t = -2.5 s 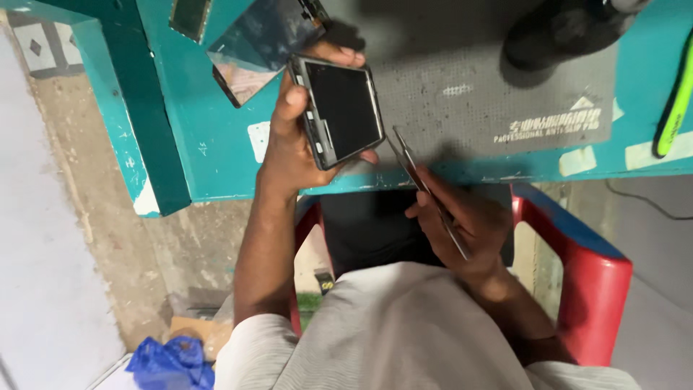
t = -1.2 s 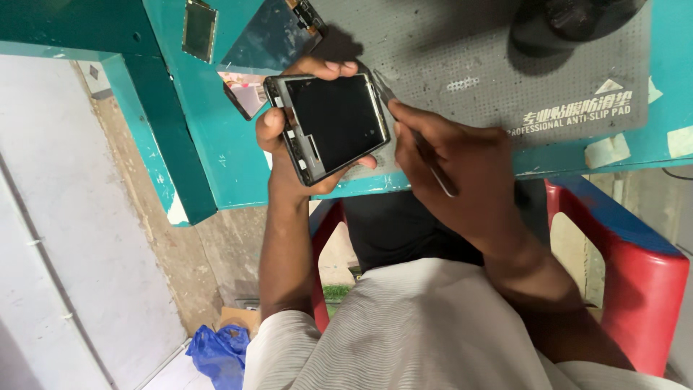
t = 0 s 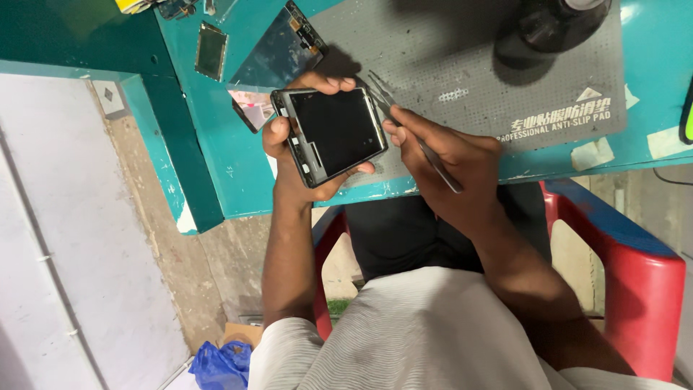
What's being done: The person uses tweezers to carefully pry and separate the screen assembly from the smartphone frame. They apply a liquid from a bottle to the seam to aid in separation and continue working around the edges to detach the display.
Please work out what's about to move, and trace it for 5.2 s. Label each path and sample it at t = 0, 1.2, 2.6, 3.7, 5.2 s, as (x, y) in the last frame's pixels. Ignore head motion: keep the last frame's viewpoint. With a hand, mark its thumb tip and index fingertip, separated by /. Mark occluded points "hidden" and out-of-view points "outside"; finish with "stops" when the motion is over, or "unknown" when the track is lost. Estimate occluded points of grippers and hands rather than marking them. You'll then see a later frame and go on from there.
black smartphone frame: (330, 133) (331, 130) (383, 182) (368, 172) (369, 169)
metal tweezers: (415, 134) (423, 135) (429, 162) (408, 153) (424, 163)
left hand: (382, 172)/(287, 120) (380, 172)/(291, 122) (409, 249)/(381, 151) (397, 242)/(325, 109) (396, 239)/(326, 106)
right hand: (399, 133)/(399, 108) (406, 133)/(404, 110) (419, 160)/(418, 138) (398, 153)/(397, 125) (409, 163)/(404, 142)

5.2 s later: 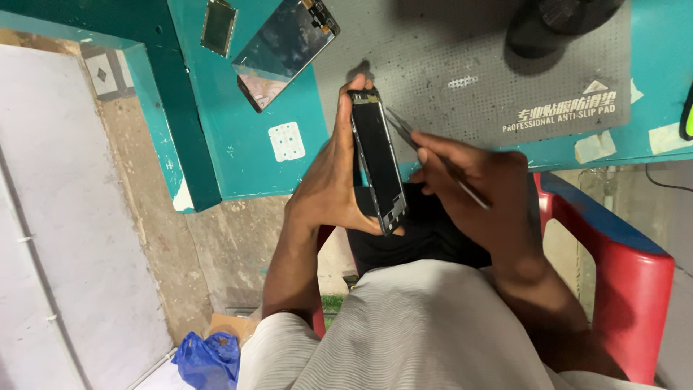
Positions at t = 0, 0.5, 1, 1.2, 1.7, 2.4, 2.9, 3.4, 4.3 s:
black smartphone frame: (378, 163) (378, 161) (378, 161) (378, 160) (379, 159) (382, 138) (383, 125) stops
metal tweezers: (436, 158) (437, 159) (440, 180) (445, 186) (449, 198) (469, 194) (463, 173) (464, 182) (465, 161)
left hand: (401, 235)/(339, 95) (403, 236)/(341, 95) (401, 239)/(341, 95) (403, 236)/(342, 94) (404, 233)/(341, 94) (401, 214)/(333, 65) (406, 197)/(338, 39) (404, 195)/(336, 39) (402, 196)/(347, 48)
right hand: (421, 158)/(417, 136) (423, 158)/(419, 134) (428, 182)/(421, 158) (433, 189)/(424, 164) (438, 200)/(429, 174) (456, 201)/(446, 167) (448, 169)/(442, 145) (449, 179)/(442, 157) (453, 152)/(459, 119)

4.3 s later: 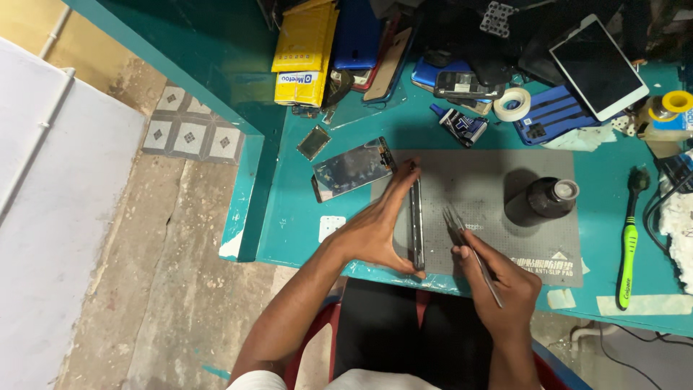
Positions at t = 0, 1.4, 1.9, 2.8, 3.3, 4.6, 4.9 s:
metal tweezers: (473, 258) (469, 256) (482, 249) (511, 230) (510, 232) (511, 234) (484, 257)
left hand: (418, 277)/(414, 168) (415, 295)/(419, 185) (415, 295)/(419, 185) (416, 292)/(419, 182) (414, 294)/(417, 183) (415, 286)/(416, 181) (414, 286)/(407, 176)
right hand: (466, 250)/(473, 229) (457, 250)/(464, 230) (468, 245)/(476, 221) (504, 223)/(508, 200) (501, 226)/(509, 200) (502, 229)/(514, 202) (469, 243)/(476, 224)

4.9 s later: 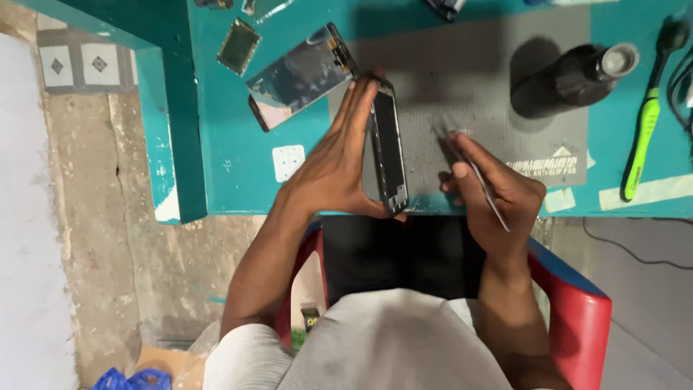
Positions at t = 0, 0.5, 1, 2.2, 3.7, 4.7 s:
metal tweezers: (476, 178) (448, 203) (447, 199) (467, 256) (466, 250) (478, 265)
right hand: (457, 161)/(465, 135) (431, 200)/(439, 175) (432, 193)/(444, 171) (461, 241)/(469, 237) (467, 261)/(454, 241) (476, 266)/(472, 255)

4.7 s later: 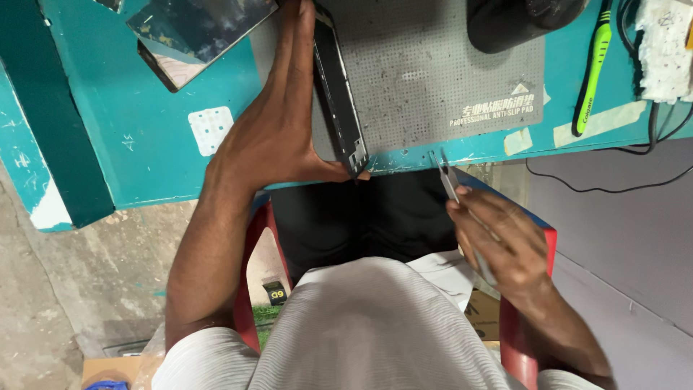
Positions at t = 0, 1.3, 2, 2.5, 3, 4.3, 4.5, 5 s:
black smartphone frame: (340, 92) (343, 104) (336, 96) (343, 116) (327, 155) (329, 99) (335, 98) (339, 99)
metal tweezers: (458, 211) (492, 204) (543, 207) (428, 135) (387, 167) (399, 168) (409, 175) (397, 165)
left hand: (359, 181)/(300, 14) (363, 183)/(301, 10) (360, 181)/(293, 1) (360, 214)/(304, 17) (287, 252)/(324, 57) (338, 120)/outside (364, 144)/outside (366, 187)/(333, 10)
right hand: (455, 212)/(452, 202) (476, 193)/(483, 176) (528, 185)/(537, 169) (404, 146)/(415, 111) (367, 181)/(363, 156) (367, 183)/(373, 157) (376, 176)/(384, 154) (373, 177)/(375, 150)

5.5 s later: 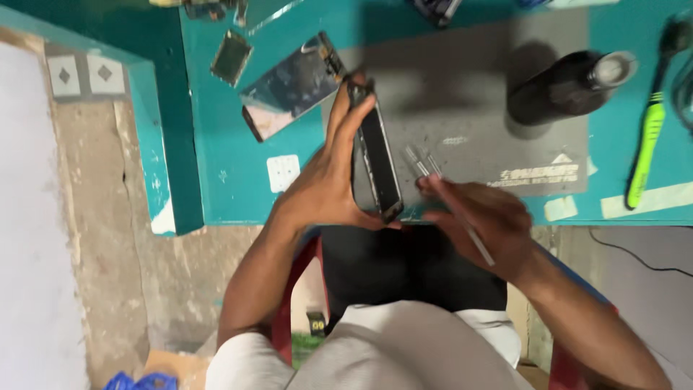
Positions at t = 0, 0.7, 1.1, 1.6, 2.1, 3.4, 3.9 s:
metal tweezers: (450, 206) (442, 199) (440, 207) (429, 207) (419, 206) (424, 246) (443, 254)
right hand: (428, 217)/(437, 175) (425, 205)/(426, 174) (433, 205)/(426, 181) (422, 205)/(413, 181) (413, 205)/(402, 175) (416, 237)/(414, 214) (436, 241)/(441, 219)

